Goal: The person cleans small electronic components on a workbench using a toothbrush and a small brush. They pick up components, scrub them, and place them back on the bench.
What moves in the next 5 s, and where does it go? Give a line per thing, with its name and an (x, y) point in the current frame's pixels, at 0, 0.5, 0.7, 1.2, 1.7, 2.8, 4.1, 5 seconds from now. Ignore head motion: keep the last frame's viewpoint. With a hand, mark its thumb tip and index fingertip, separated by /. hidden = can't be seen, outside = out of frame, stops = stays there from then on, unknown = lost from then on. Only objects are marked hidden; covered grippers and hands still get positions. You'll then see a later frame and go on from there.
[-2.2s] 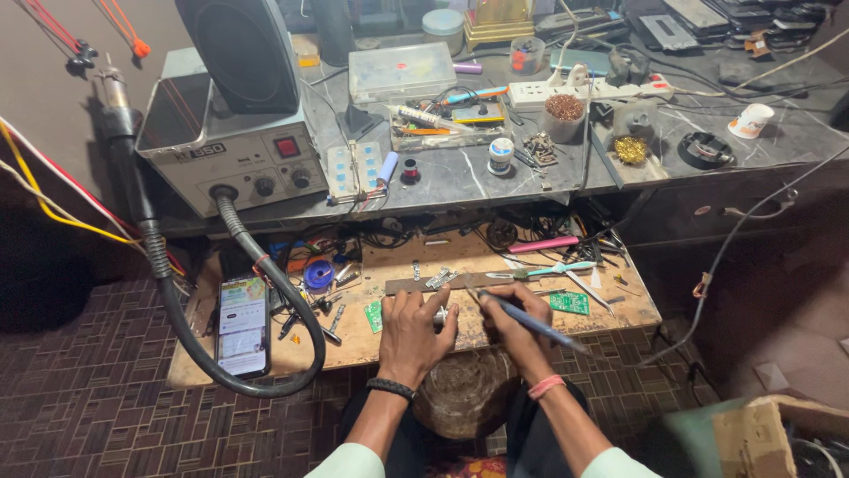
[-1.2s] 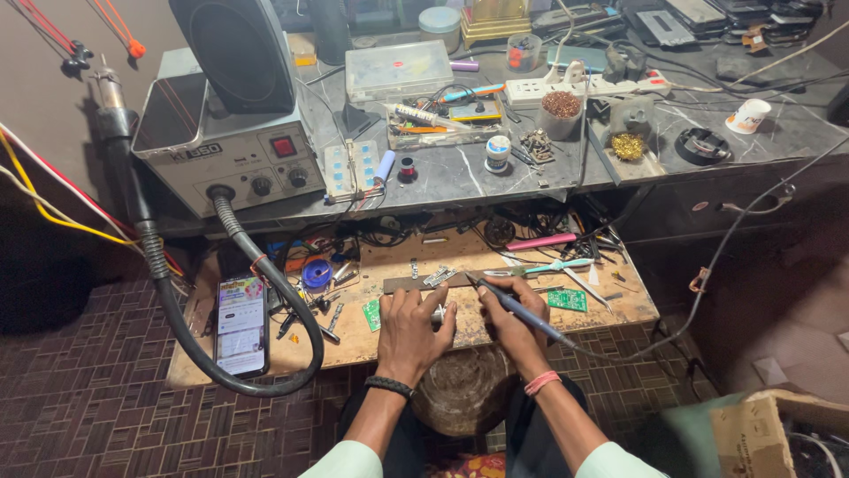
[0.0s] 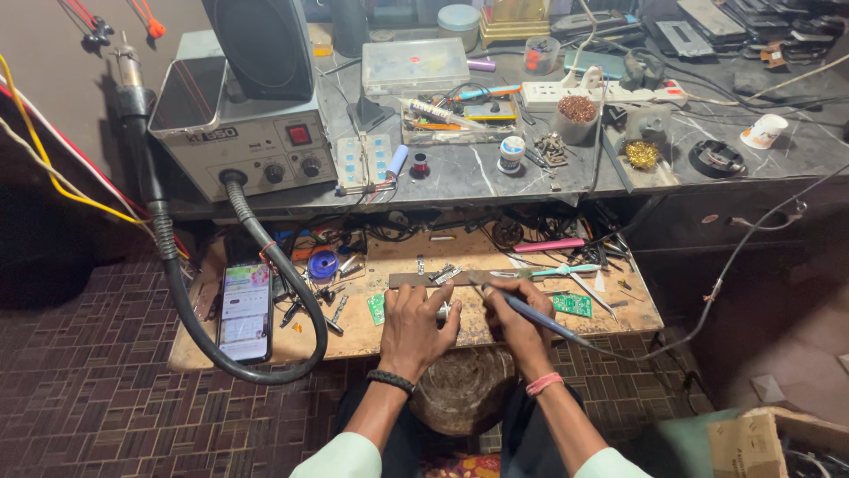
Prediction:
left hand: (456, 306)/(450, 283) (456, 305)/(450, 283) (457, 306)/(450, 283) (456, 306)/(449, 283) (458, 305)/(450, 282) (455, 306)/(449, 284) (455, 308)/(450, 285) (439, 322)/(432, 290)
right hand: (489, 292)/(490, 285) (487, 296)/(489, 288) (488, 295)/(492, 288) (488, 295)/(492, 289) (486, 293)/(491, 284) (486, 296)/(490, 289) (504, 284)/(502, 285) (497, 296)/(497, 287)

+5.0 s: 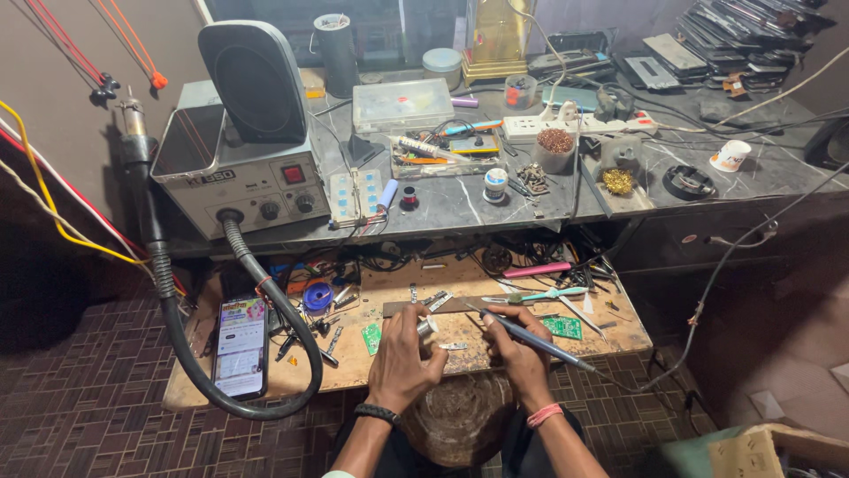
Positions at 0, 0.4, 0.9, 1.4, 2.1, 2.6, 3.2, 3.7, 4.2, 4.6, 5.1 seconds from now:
blue-handled soldering iron: (532, 339) (524, 344) (535, 328) (721, 149) (677, 114) (666, 126) (663, 154) stops
small white solder wire spool: (424, 328) (425, 330) (427, 326) (426, 328) (427, 329) (426, 329) (426, 326) (420, 320) (387, 277) stops
left hand: (432, 348)/(424, 316) (429, 344)/(421, 324) (429, 339)/(422, 327) (430, 340)/(423, 329) (429, 342)/(423, 333) (428, 340)/(422, 328) (428, 339)/(421, 329) (425, 327)/(419, 307) (394, 288)/(386, 277) (384, 296)/(371, 274) (447, 351)/(444, 339)
right hand: (488, 320)/(488, 311) (488, 331)/(488, 321) (498, 316)/(498, 301) (686, 141)/(684, 142) (649, 129)/(653, 139) (638, 140)/(641, 140) (633, 165)/(645, 154) (574, 318)/(583, 310) (575, 321)/(584, 316) (581, 314)/(589, 311) (594, 312)/(596, 300)

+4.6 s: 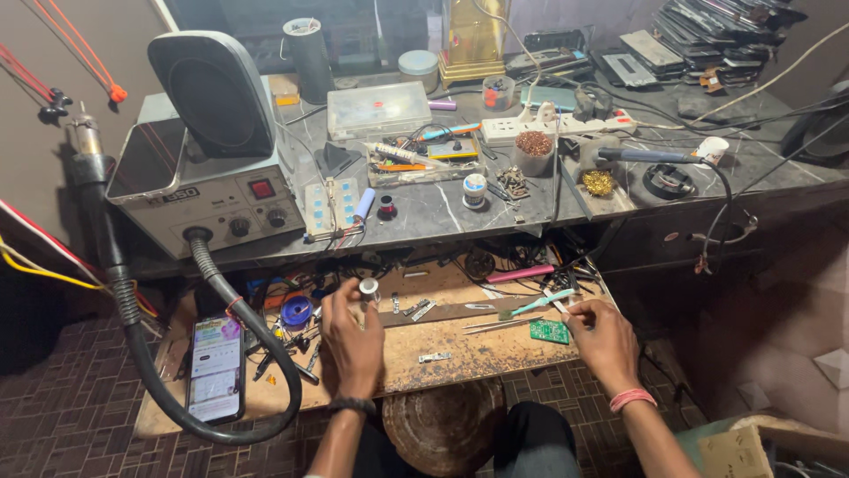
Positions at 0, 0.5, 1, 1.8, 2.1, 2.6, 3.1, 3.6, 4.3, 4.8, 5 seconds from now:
turquoise toothbrush: (537, 304) (537, 304) (533, 305) (464, 366) (458, 365) (458, 365) (456, 366) (463, 363) (463, 371) (460, 370) (455, 366)
silver metal tweezers: (565, 311) (578, 307) (579, 312) (583, 322) stops
left hand: (370, 306)/(356, 283) (435, 360)/(431, 347) (436, 356)/(433, 351) (434, 350)/(434, 341) (434, 352)/(433, 345) (436, 350)/(434, 344) (435, 351)/(433, 345) stops
right hand: (568, 315)/(576, 312) (580, 314)/(582, 302) (552, 315)/(544, 298) (476, 380)/(465, 349) (467, 372)/(460, 349) (464, 378)/(457, 353) (464, 378)/(456, 354) (469, 379)/(462, 355) (468, 388)/(460, 360) (470, 385)/(461, 354) (460, 379)/(452, 352)

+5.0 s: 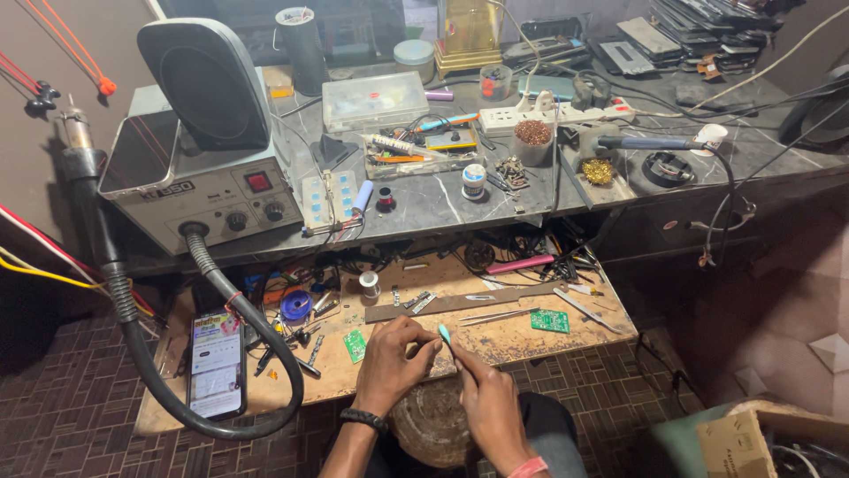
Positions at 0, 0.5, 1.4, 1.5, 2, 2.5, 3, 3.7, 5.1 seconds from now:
right hand: (463, 369)/(455, 342) (460, 372)/(455, 348) (460, 371)/(452, 343) (465, 373)/(457, 346) (467, 375)/(458, 348) (465, 369)/(457, 347) (463, 361)/(453, 339) (456, 344)/(449, 323) (460, 363)/(453, 335)

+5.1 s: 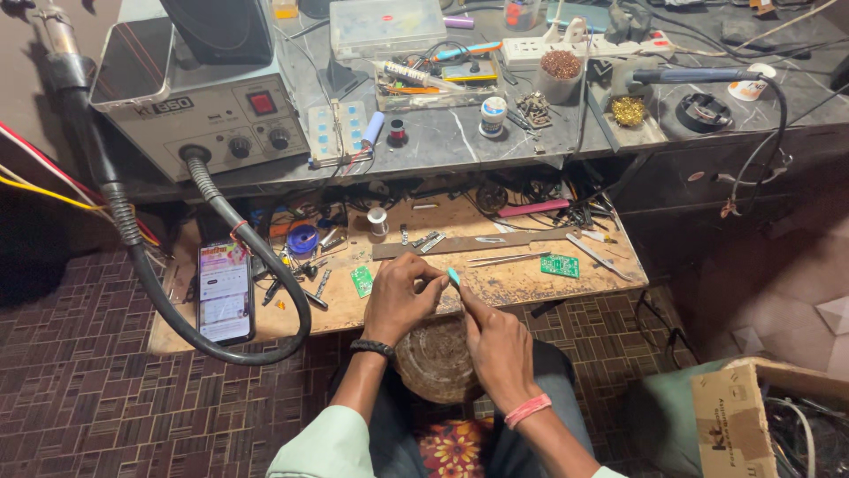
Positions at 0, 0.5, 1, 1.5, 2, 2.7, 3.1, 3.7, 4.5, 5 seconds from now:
turquoise toothbrush: (466, 299) (468, 302) (468, 298) (488, 298) (492, 304) (487, 287) stops
small white circuit strip: hidden (446, 275) (446, 274) (446, 275) (442, 274) (440, 269) (404, 269) (420, 251) (439, 228) hidden
left hand: (445, 279)/(439, 278) (445, 279)/(441, 278) (445, 280)/(441, 278) (441, 277)/(440, 275) (441, 284)/(440, 260) (438, 269)/(431, 268) (419, 262)/(415, 260) (464, 247)/(458, 246) (441, 238)/(423, 238) (436, 231)/(428, 228)
right hand: (467, 310)/(462, 283) (473, 316)/(465, 287) (470, 313)/(463, 282) (492, 298)/(490, 282) (494, 315)/(493, 314) (478, 293)/(484, 286) stops

